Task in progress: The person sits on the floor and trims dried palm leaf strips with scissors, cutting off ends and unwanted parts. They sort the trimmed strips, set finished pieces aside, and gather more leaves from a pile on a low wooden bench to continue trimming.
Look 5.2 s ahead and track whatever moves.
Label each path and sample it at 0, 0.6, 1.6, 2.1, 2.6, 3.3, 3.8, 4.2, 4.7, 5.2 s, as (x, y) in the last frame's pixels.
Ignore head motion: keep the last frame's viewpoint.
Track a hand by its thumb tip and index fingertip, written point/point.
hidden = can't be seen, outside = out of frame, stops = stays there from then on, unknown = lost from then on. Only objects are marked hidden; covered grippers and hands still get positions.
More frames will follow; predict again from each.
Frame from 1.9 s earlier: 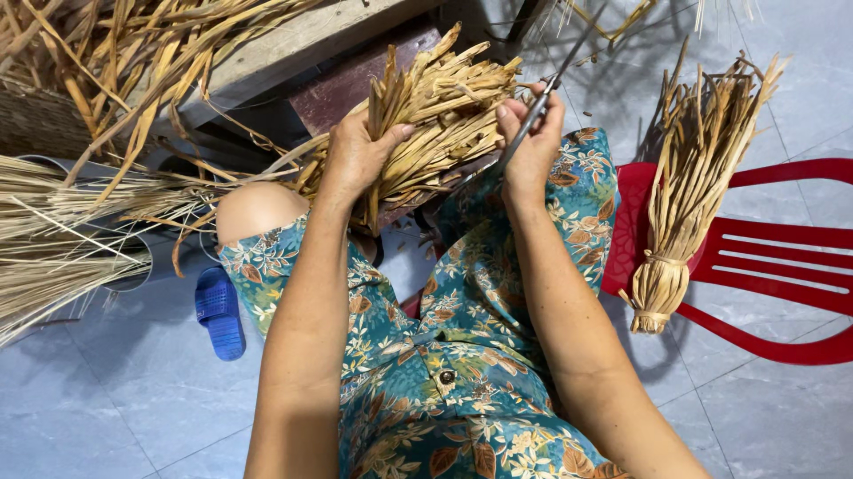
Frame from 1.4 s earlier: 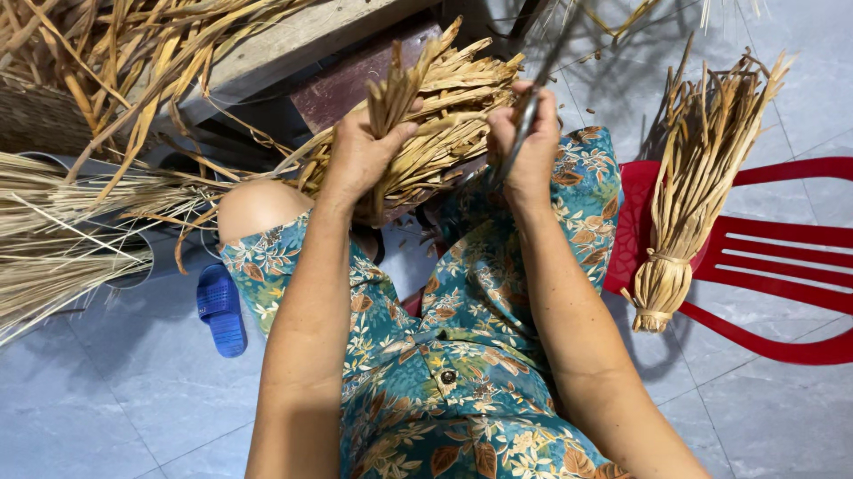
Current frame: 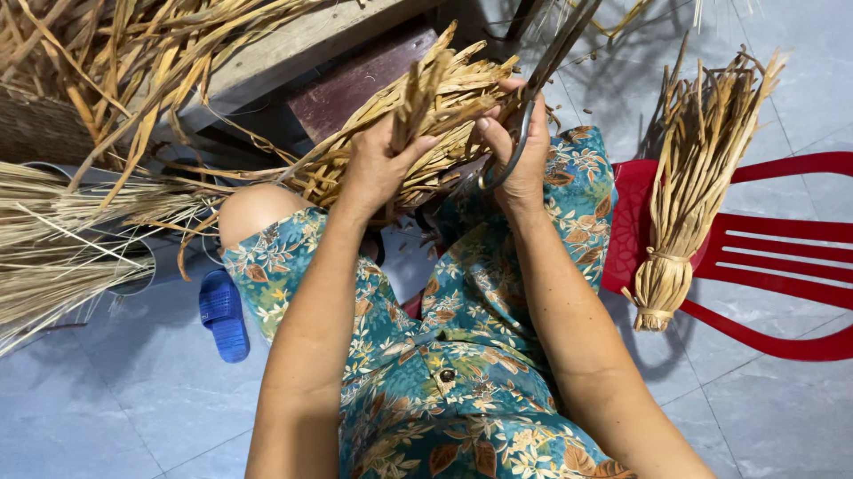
metal scissors: (532, 90) (501, 92) (476, 116) (540, 105) (548, 98) (524, 91) (487, 104) (454, 115) (453, 114) (471, 117)
bunch of dried leaf strips: (407, 130) (404, 123) (411, 121) (410, 92) (400, 109) (407, 126) (400, 123) (398, 122) (399, 120) (411, 125)
left hand: (434, 141)/(419, 131) (431, 123)/(424, 127) (435, 119)/(436, 125) (426, 100)/(409, 87) (425, 110)/(410, 120) (433, 134)/(436, 127) (420, 114)/(422, 109) (418, 114)/(417, 111) (426, 118)/(424, 117) (439, 123)/(437, 117)
right hand: (481, 122)/(505, 84) (468, 118)/(485, 91) (451, 134)/(457, 129) (528, 108)/(510, 106) (494, 111)/(516, 98) (471, 120)/(498, 85) (447, 135)/(473, 102) (423, 153)/(461, 108) (420, 154)/(459, 112) (442, 140)/(469, 118)

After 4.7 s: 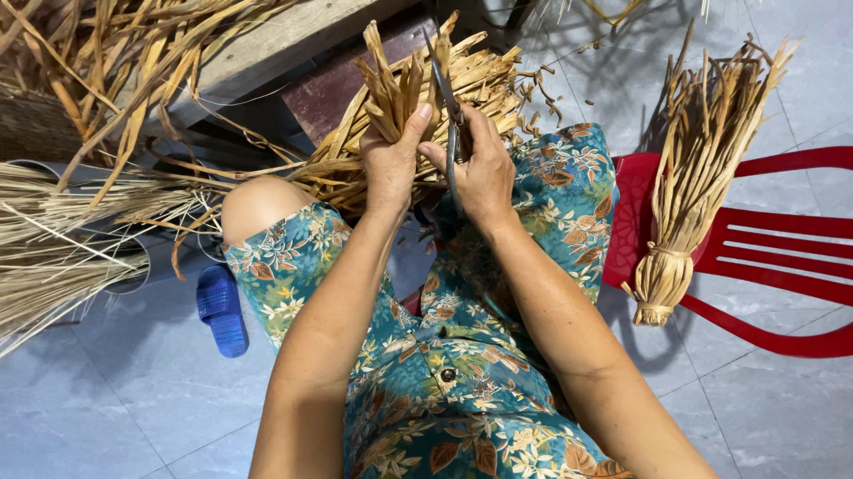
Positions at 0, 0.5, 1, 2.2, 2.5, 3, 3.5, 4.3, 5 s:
metal scissors: (452, 106) (470, 110) (534, 95) (564, 82) (539, 79) (462, 110) (477, 101) (449, 86) (380, 112)
bunch of dried leaf strips: (397, 113) (409, 118) (366, 65) (398, 128) (423, 131) (360, 113) (369, 112) (68, 92) (114, 215)
left hand: (424, 111)/(423, 110) (438, 116)/(436, 109) (407, 54)/(374, 43) (418, 143)/(408, 132) (444, 144)/(439, 124) (392, 115)/(390, 104) (399, 124)/(386, 104) outside (175, 195)/(174, 160)
right hand: (418, 148)/(458, 105) (441, 133)/(469, 111) (517, 105)/(507, 101) (505, 98)/(535, 74) (480, 109)/(511, 75) (449, 155)/(451, 128) (460, 129)/(462, 120) (436, 115)/(438, 108) (370, 148)/(384, 133)

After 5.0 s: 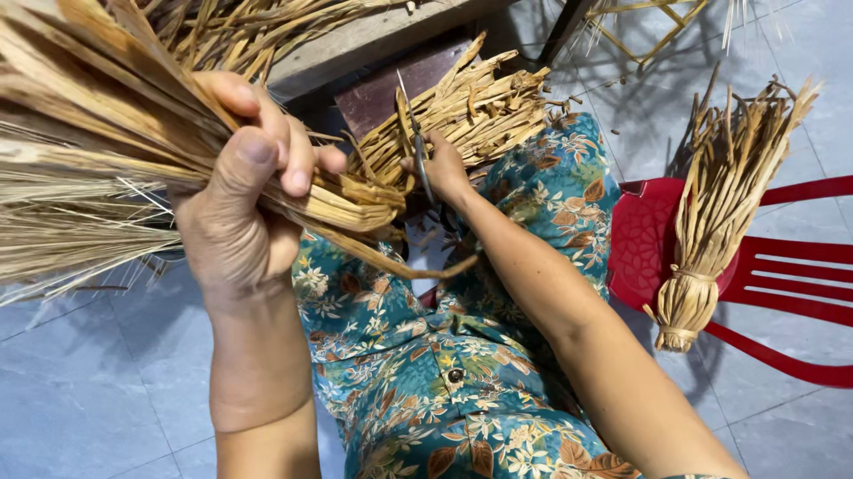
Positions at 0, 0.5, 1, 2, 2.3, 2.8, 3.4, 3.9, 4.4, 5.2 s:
metal scissors: (416, 130) (468, 148) (470, 152) (490, 139) (518, 114) (489, 173) hidden hidden (515, 288) (503, 152)
bunch of dried leaf strips: (200, 146) (373, 133) (404, 151) (426, 165) (424, 165) (467, 136) (589, 179) (456, 215) (414, 218) (378, 230)
left hand: (251, 133)/(251, 113) (395, 94)/(386, 73) (420, 122)/(410, 108) (449, 154)/(453, 142) (446, 146)/(449, 139) (495, 124)/(489, 111) (441, 210)/(492, 186) (359, 116)/(366, 90) (389, 129)/(422, 106) (408, 173)/(404, 183)
right hand: (404, 162)/(418, 150) (438, 169)/(449, 146) (443, 177)/(461, 139) (462, 161)/(471, 144) (481, 149)/(492, 137) (444, 184)/(465, 135) (536, 200)/(584, 152) (529, 263)/(523, 239) (498, 311)/(490, 282) (504, 217)/(512, 151)

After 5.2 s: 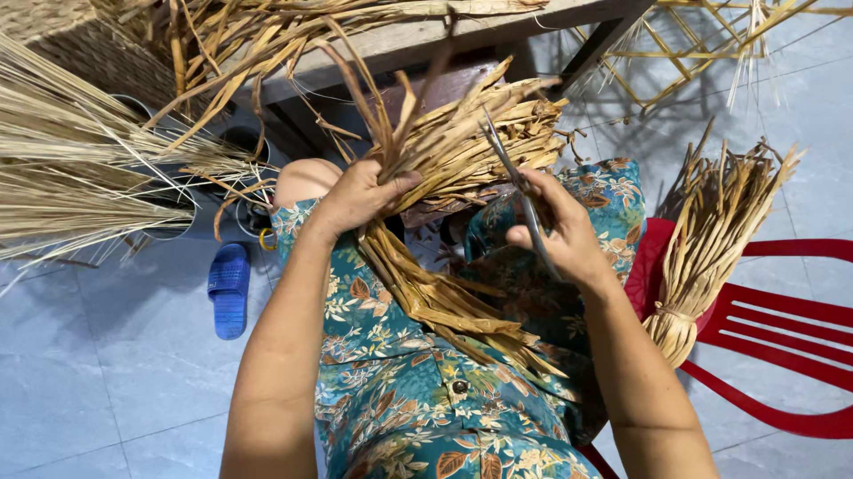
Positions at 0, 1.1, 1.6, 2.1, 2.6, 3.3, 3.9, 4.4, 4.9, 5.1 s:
metal scissors: (513, 173) (551, 223) (480, 192) (501, 201) (537, 192) (534, 199) (503, 198) (439, 186) (468, 196) (445, 211)
bunch of dried leaf strips: (377, 233) (383, 240) (385, 245) (377, 241) (364, 237) (351, 236) (347, 236) (351, 239) (365, 227) (370, 227)
left hand: (415, 181)/(409, 190) (422, 200)/(426, 180) (435, 211)/(420, 198) (419, 200)/(424, 172) (400, 198)/(394, 205) (369, 188)/(386, 181) (346, 187)/(376, 187) (344, 192)/(377, 191) (363, 149)/(384, 155) (376, 149)/(390, 156)
right hand: (507, 236)/(521, 174) (514, 258)/(533, 185) (467, 240)/(493, 184) (483, 251)/(502, 205) (509, 234)/(524, 189) (533, 216)/(512, 192) (512, 206)/(482, 211) (462, 179)/(420, 198) (453, 221)/(450, 206) (425, 240)/(432, 202)

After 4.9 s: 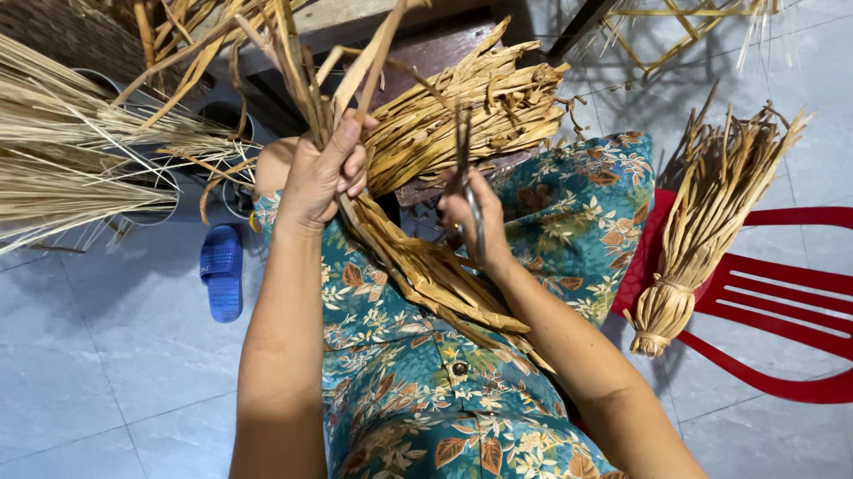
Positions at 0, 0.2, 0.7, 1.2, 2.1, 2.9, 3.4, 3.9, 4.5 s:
metal scissors: (464, 170) (440, 187) (432, 187) (400, 170) (496, 86) (617, 69) (638, 68) (631, 54) (631, 49)
bunch of dried leaf strips: (357, 206) (362, 206) (374, 209) (377, 186) (379, 184) hidden hidden hidden hidden
left hand: (352, 123)/(374, 129) (366, 123)/(381, 130) (383, 122)/(393, 147) (360, 118)/(371, 131) (398, 162)/(400, 147) outside outside outside outside
right hand: (448, 197)/(445, 181) (420, 217)/(427, 178) (414, 214)/(424, 184) (381, 227)/(403, 163) (462, 95)/(485, 60) (605, 74)/(586, 74) (630, 76)/(609, 76) (622, 58)/(601, 57) (617, 58)/(599, 56)

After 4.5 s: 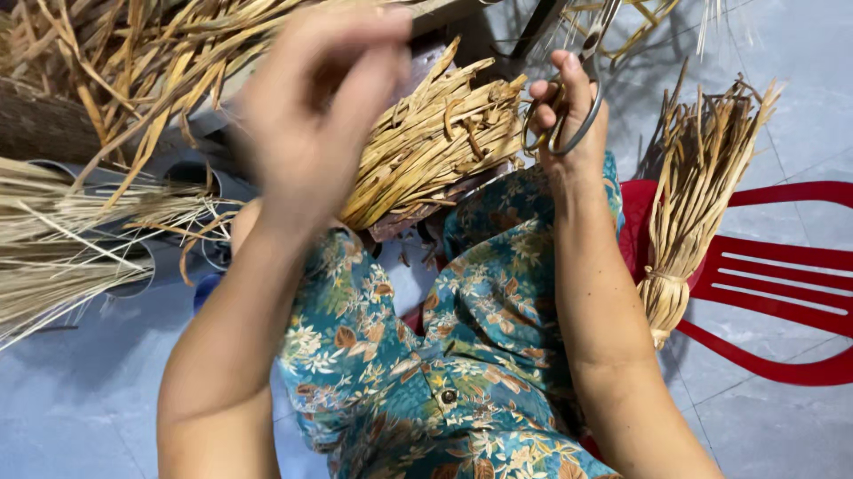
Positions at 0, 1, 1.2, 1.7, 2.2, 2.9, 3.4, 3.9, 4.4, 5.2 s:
metal scissors: (589, 48) (569, 76) (557, 74) (546, 96) (512, 118) (507, 135) (502, 108) (503, 136) (510, 131) (448, 144)
single dried leaf strip: hidden (375, 70) (425, 114) (472, 134) (464, 135) (462, 136) (458, 143) (453, 150) (459, 143) (430, 143)
left hand: (392, 57)/(395, 21) (362, 95)/(354, 93) (404, 141)/(406, 141) (452, 155)/(449, 140) (451, 143)/(443, 130) (451, 146)/(448, 131) (452, 152)/(447, 143) (445, 154)/(435, 149) (453, 155)/(451, 142) (424, 129)/(425, 125)
right hand: (576, 59)/(558, 57) (542, 92)/(539, 81) (511, 108)/(528, 81) (484, 137)/(510, 91) (463, 152)/(478, 107) (464, 149)/(490, 109) (460, 155)/(486, 114) (457, 160)/(480, 119) (464, 153)/(492, 113) (425, 190)/(447, 136)

